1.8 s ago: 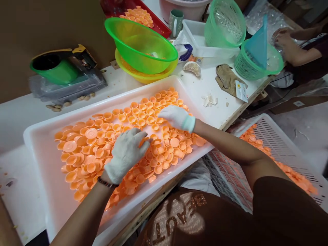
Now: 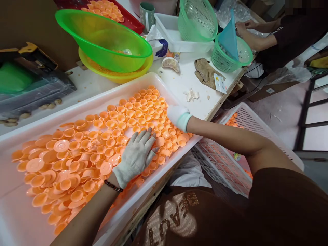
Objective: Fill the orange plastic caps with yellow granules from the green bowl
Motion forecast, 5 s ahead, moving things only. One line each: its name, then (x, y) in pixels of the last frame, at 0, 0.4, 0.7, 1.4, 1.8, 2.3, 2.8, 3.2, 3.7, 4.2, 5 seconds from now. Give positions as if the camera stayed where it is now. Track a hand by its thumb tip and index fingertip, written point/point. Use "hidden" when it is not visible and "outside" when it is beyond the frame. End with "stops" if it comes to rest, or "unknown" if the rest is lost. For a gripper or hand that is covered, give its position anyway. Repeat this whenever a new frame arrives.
left hand: (156, 148)/(155, 139) (145, 153)/(144, 141) (143, 139)/(142, 132) (132, 162)/(131, 163) (125, 147)/(121, 148) (138, 139)/(135, 141) (130, 168)/(127, 162) (137, 142)/(137, 146) (142, 155)/(140, 154) (146, 152)/(145, 152) (154, 149)/(151, 150)
right hand: (174, 116)/(171, 115) (164, 124)/(160, 126) (160, 123)/(157, 126) (140, 134)/(138, 136) (148, 146)/(155, 143) (150, 141)/(156, 144) (141, 137)/(142, 139) (157, 138)/(157, 140) (160, 139)/(159, 136) (156, 135)/(157, 136) (167, 137)/(168, 138)

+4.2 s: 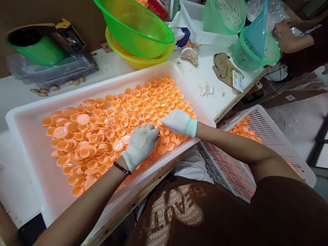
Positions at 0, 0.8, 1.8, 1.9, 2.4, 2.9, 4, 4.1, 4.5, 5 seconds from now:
left hand: (156, 136)/(155, 137) (164, 134)/(161, 136) (167, 138)/(164, 137) (165, 138)/(162, 137) (184, 124)/(182, 123) (183, 119)/(183, 119) (183, 118)/(181, 121) (183, 118)/(182, 121) (180, 134)/(175, 135) (177, 140)/(174, 143)
right hand: (168, 122)/(167, 124) (177, 126)/(177, 127) (183, 128)/(184, 127) (190, 124)/(188, 124) (198, 126)/(195, 127) (197, 122)/(194, 124) (197, 126)/(197, 126) unknown

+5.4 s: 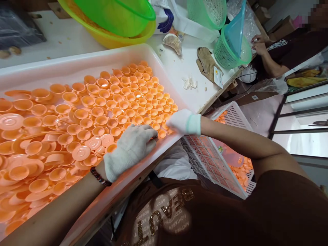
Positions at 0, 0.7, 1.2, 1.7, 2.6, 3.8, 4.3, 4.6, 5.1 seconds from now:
small orange plastic cap: hidden hidden hidden hidden hidden (29, 96) (60, 24) outside hidden
left hand: (155, 139)/(152, 142) (108, 155)/(109, 153) (99, 167)/(97, 162) (59, 179)/(53, 169) (16, 171)/(32, 168) outside (19, 137)/(40, 131) (4, 142)/(6, 134) (28, 141)/(36, 140)
right hand: (173, 127)/(172, 128) (165, 131)/(165, 133) (153, 137)/(152, 140) (149, 144)/(151, 146) (104, 144)/(109, 140) outside (66, 125)/(58, 125) outside (49, 132)/(59, 131)

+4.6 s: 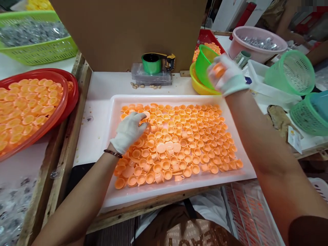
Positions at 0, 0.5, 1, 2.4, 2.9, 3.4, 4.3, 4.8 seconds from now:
left hand: (145, 123)/(145, 119) (151, 126)/(151, 127) (146, 119)/(148, 120) (149, 130)/(149, 130) (155, 128)/(155, 131) (136, 143)/(133, 143) (132, 129)/(135, 131) (130, 115)/(131, 116)
right hand: (224, 57)/(217, 68) (157, 125)/(159, 127) (163, 127)/(162, 130) (162, 121)/(164, 123) (164, 125)/(166, 127) (160, 127)/(161, 130) (146, 122)/(148, 121) (149, 115)/(149, 116)

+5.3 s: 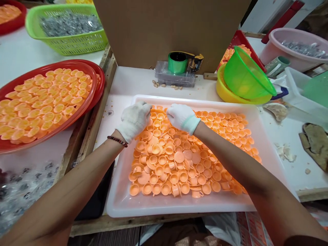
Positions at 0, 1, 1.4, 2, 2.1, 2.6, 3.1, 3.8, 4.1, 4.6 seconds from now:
left hand: (149, 112)/(150, 112) (148, 116)/(147, 119) (147, 122)/(144, 127) (142, 119)/(140, 121) (143, 131)/(140, 132) (150, 145)/(148, 146) (151, 131)/(151, 129) (139, 149)/(143, 149) (144, 171)/(140, 172) (144, 136)/(142, 139)
right hand: (169, 115)/(170, 117) (169, 115)/(167, 115) (170, 118)/(167, 121) (151, 123)/(151, 122) (152, 122)/(153, 122) (153, 113)/(151, 116) (156, 117)/(156, 118) (162, 166)/(160, 159) (154, 138)/(156, 139) (152, 143)/(158, 140)

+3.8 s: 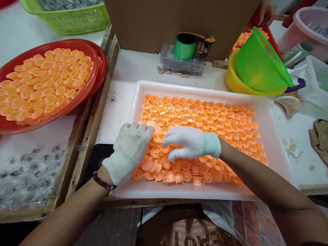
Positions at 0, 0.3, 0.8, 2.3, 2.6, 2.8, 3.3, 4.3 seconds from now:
left hand: (142, 137)/(146, 137) (147, 158)/(142, 158) (147, 123)/(145, 127) (147, 122)/(146, 124) (146, 123)/(144, 127) (140, 129)/(140, 131) (157, 144)/(151, 140) (166, 151)/(164, 152)
right hand: (165, 154)/(163, 147) (157, 126)/(159, 128) (155, 132)/(161, 129) (174, 142)/(176, 139) (184, 132)/(184, 134) (182, 123)/(180, 126) (176, 116)/(173, 119) (184, 147)/(183, 147)

